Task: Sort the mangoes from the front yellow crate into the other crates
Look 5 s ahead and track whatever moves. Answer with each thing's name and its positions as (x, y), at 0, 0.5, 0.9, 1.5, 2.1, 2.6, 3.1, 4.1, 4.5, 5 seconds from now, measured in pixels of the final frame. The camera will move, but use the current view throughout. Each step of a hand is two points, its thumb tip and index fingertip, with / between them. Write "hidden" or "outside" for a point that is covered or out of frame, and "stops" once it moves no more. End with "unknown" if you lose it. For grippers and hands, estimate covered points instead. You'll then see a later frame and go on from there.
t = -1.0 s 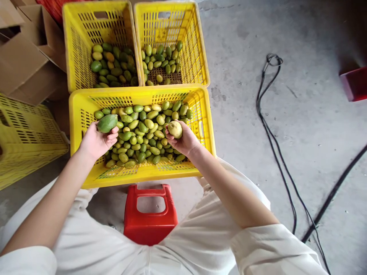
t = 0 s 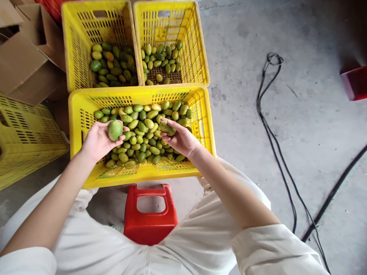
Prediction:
green mango: (115, 130) (117, 129) (102, 130) (112, 128) (109, 129) (106, 122) (111, 127) (109, 125) (103, 122) (107, 129)
yellow-green mango: (167, 128) (170, 126) (176, 127) (167, 120) (171, 126) (171, 123) (169, 126) (179, 122) (170, 123) (175, 121)
left hand: (109, 122)/(118, 121) (115, 117)/(113, 120) (105, 115)/(105, 117) (116, 120)/(114, 119) (105, 118)/(107, 121) (101, 110)/(110, 114) (109, 112)/(113, 116) (101, 106)/(107, 116) (94, 105)/(102, 112) (104, 112)/(110, 117)
right hand: (161, 120)/(164, 119) (166, 114)/(169, 118) (170, 117)/(167, 119) (170, 118)/(171, 116) (168, 117)/(168, 113) (168, 106)/(168, 119) (166, 115)/(167, 114) (183, 100)/(168, 117) (169, 109)/(164, 115) (172, 103)/(166, 115)

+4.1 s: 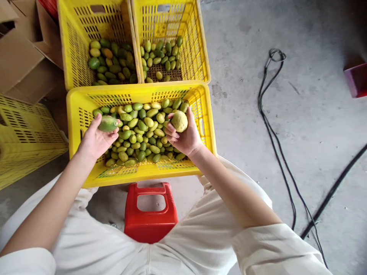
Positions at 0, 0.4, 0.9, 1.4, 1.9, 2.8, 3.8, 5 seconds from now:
green mango: (108, 124) (102, 121) (106, 128) (113, 126) (112, 130) (117, 129) (121, 134) (110, 132)
yellow-green mango: (179, 121) (170, 122) (175, 119) (172, 116) (168, 123) (164, 121) (168, 127) (167, 125)
left hand: (99, 105)/(106, 115) (92, 103)/(101, 110) (103, 110)/(109, 116) (107, 115)/(111, 116) (125, 129)/(116, 121) (132, 136)/(123, 123) (138, 143)/(125, 132) (127, 124)/(116, 127)
right hand: (183, 98)/(168, 116) (168, 107)/(164, 113) (172, 101)/(166, 113) (171, 108)/(169, 112) (168, 115)/(164, 114) (165, 114)/(163, 110) (158, 123)/(165, 121) (162, 116)/(162, 116)

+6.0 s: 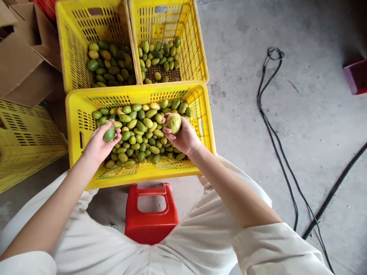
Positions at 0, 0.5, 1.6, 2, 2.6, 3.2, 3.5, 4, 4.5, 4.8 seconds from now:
left hand: (114, 120)/(109, 123) (105, 111)/(111, 123) (111, 113)/(112, 129) (120, 126)/(117, 123) (106, 120)/(114, 118) (118, 120)/(114, 123) (105, 112)/(113, 123) (115, 120)/(113, 122) (116, 116)/(113, 127) (105, 110)/(115, 128)
right hand: (169, 105)/(167, 115) (166, 107)/(170, 119) (170, 103)/(170, 117) (162, 112)/(165, 115) (164, 108)/(165, 116) (160, 109)/(162, 118) (164, 107)/(166, 117) (164, 114)/(168, 113) (165, 107)/(158, 119) (163, 113)/(159, 117)

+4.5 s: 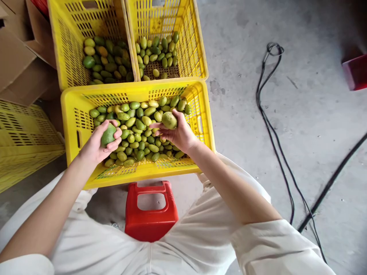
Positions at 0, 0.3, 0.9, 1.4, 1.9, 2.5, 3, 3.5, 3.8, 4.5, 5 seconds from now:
green mango: (108, 135) (107, 136) (117, 131) (113, 128) (112, 130) (118, 127) (111, 131) (119, 132) (110, 134) (123, 133) (119, 129)
yellow-green mango: (169, 120) (166, 124) (172, 119) (170, 116) (171, 115) (171, 117) (169, 120) (167, 120) (170, 120) (160, 121) (171, 120)
left hand: (114, 114)/(111, 126) (102, 108)/(113, 126) (115, 123)/(116, 122) (105, 118)/(115, 116) (106, 114)/(114, 125) (114, 124)/(117, 116) (118, 125)/(110, 122) (117, 125)/(121, 122) (117, 116)/(110, 125) (127, 131)/(122, 127) (117, 120)/(111, 124)
right hand: (164, 105)/(157, 117) (161, 111)/(158, 115) (169, 98)/(167, 112) (164, 105)/(166, 111) (171, 97)/(161, 106) (166, 102)/(165, 111) (164, 102)/(164, 113) (161, 111)/(162, 112) (163, 106)/(161, 119) (158, 117)/(159, 112) (168, 107)/(164, 113)

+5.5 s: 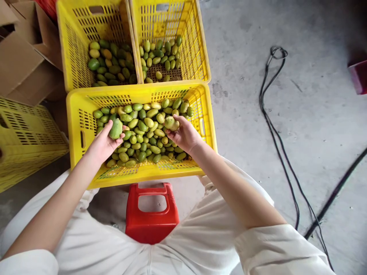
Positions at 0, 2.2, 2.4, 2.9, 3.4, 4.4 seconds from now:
green mango: (116, 129) (110, 131) (105, 118) hidden hidden hidden
left hand: (115, 116)/(116, 121) (108, 129)/(111, 124) (102, 115)/(107, 110) (81, 74)/(82, 70) (114, 141)/(113, 136) (119, 150)/(115, 147)
right hand: (167, 114)/(171, 117) (172, 157)/(174, 156) (174, 153)/(174, 153) (173, 153)/(173, 153) (173, 145)/(171, 136) (166, 139)/(167, 133)

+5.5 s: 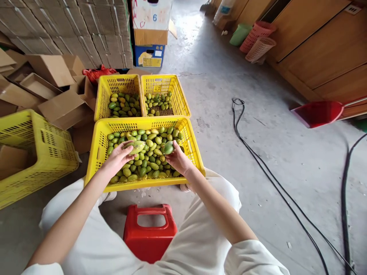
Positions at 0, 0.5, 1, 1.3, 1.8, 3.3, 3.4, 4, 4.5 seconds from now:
left hand: (135, 147)/(131, 143) (133, 141)/(130, 143) (131, 144)/(138, 144) (136, 146)/(134, 148) (137, 143)/(132, 145) (136, 140)/(134, 146) (137, 138)/(139, 146) (141, 149)/(134, 147) (136, 140)/(138, 146)

